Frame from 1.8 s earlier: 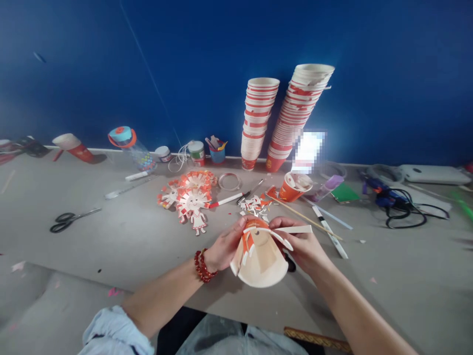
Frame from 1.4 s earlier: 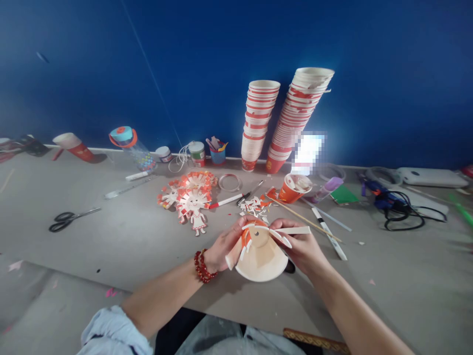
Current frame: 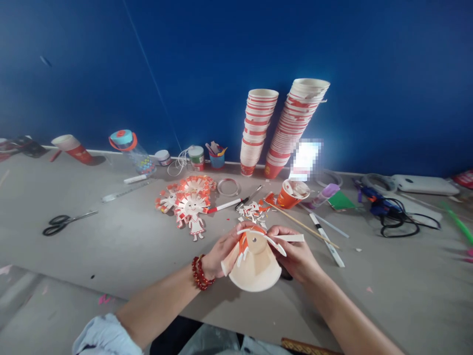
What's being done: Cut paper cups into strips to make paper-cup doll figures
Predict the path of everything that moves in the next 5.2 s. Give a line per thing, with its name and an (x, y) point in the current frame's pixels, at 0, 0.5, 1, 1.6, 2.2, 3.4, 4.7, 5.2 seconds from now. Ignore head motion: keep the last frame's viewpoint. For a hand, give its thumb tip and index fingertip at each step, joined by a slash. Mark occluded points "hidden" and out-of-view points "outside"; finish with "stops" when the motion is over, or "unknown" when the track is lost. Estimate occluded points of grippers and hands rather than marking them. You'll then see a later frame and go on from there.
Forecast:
orange and white paper cup cut into strips: (255, 255) (254, 252) (257, 250) (255, 247) (257, 248) (257, 258) (261, 263) (266, 274)
right hand: (268, 236)/(269, 241) (276, 229)/(266, 229) (267, 234)/(265, 231) (271, 232)/(269, 229) (271, 231)/(270, 232) (273, 231)/(275, 237) (274, 241)/(274, 240) (279, 245)/(274, 244)

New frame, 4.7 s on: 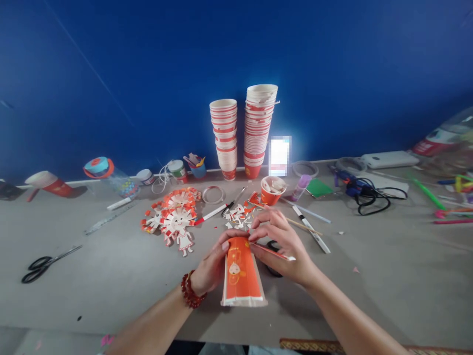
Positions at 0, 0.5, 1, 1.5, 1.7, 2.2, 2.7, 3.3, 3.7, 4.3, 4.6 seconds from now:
orange and white paper cup cut into strips: (242, 267) (245, 277) (245, 271) (239, 262) (239, 261) (245, 268) (243, 268) (245, 269) (246, 269) (241, 266) (242, 267)
right hand: (252, 242)/(251, 242) (255, 245)/(250, 246) (252, 239)/(249, 235) (258, 229)/(266, 229) (264, 238)/(272, 238) (255, 242)/(245, 242) (253, 239)/(250, 241) (253, 235)/(258, 241) (252, 236)/(257, 240) (260, 230)/(256, 225) (251, 236)/(251, 228)

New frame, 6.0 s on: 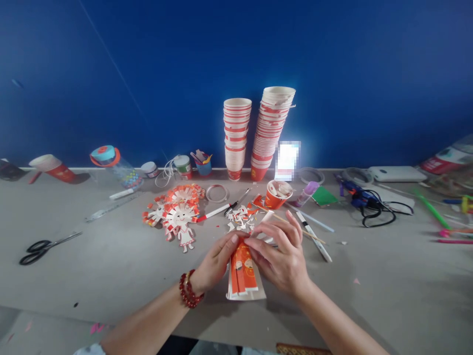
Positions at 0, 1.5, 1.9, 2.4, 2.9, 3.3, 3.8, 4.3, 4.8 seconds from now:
orange and white paper cup cut into strips: (244, 266) (249, 272) (249, 272) (247, 274) (245, 271) (236, 267) (247, 252) (251, 250) (246, 251)
left hand: (237, 236)/(252, 237) (244, 244)/(257, 254) (242, 241)/(255, 250) (242, 238)/(253, 248) (241, 235)/(255, 237) (238, 232)/(252, 241) (230, 266)/(246, 223) (261, 285)/(244, 221) (247, 252)/(243, 228)
right hand: (255, 244)/(247, 242) (256, 241)/(255, 230) (256, 240)/(251, 232) (257, 238)/(252, 232) (257, 238)/(250, 230) (249, 243)/(243, 240) (262, 232)/(261, 235) (259, 234)/(259, 235) (254, 239)/(252, 240)

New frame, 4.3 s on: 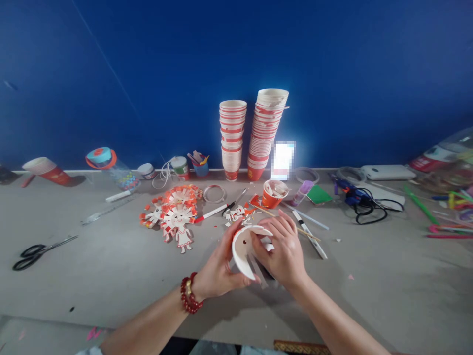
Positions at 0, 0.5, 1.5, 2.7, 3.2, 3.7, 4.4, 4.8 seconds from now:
orange and white paper cup cut into strips: (248, 248) (243, 250) (242, 255) (238, 253) (234, 253) (236, 250) (240, 253) (240, 253)
left hand: (258, 282)/(241, 220) (244, 251)/(240, 227) (243, 254)/(239, 228) (245, 253)/(237, 223) (247, 253)/(239, 223) (241, 249)/(235, 224) (244, 253)/(243, 227) (245, 255)/(244, 227)
right hand: (256, 232)/(255, 233) (251, 238)/(249, 238) (251, 234)/(247, 232) (251, 236)/(251, 241) (252, 236)/(254, 242) (259, 223)/(253, 231) (253, 237)/(253, 242) (252, 236)/(252, 241)

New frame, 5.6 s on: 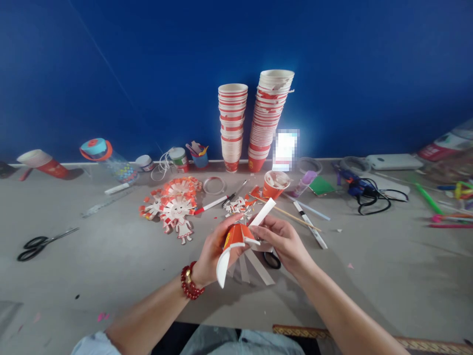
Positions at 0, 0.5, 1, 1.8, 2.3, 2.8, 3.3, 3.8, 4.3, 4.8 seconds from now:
left hand: (246, 246)/(240, 215) (247, 244)/(245, 221) (243, 236)/(241, 218) (250, 244)/(247, 230) (249, 250)/(247, 234) (250, 257)/(249, 236) (250, 257)/(250, 237) (250, 247)/(248, 231) (245, 239)/(247, 224) (247, 243)/(249, 230)
right hand: (254, 227)/(249, 226) (253, 227)/(246, 225) (255, 223)/(257, 207) (251, 227)/(255, 236) (251, 227)/(253, 232) (252, 229)/(249, 229) (252, 231)/(248, 227) (254, 224)/(249, 224) (261, 230)/(258, 218) (253, 229)/(248, 231)

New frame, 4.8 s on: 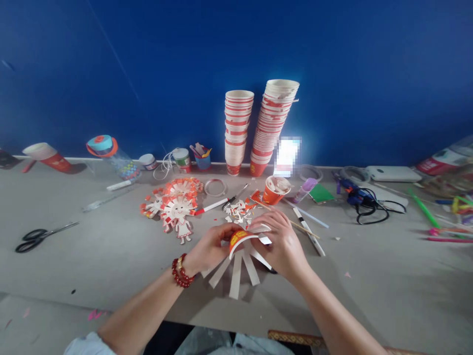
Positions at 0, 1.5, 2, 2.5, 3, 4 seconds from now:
orange and white paper cup cut into strips: (242, 246) (241, 251) (241, 252) (242, 258) (240, 249) (245, 240)
right hand: (253, 232)/(248, 234) (251, 234)/(254, 239) (253, 234)/(253, 237) (256, 240)/(255, 241) (253, 231)/(259, 239) (256, 227)/(253, 226)

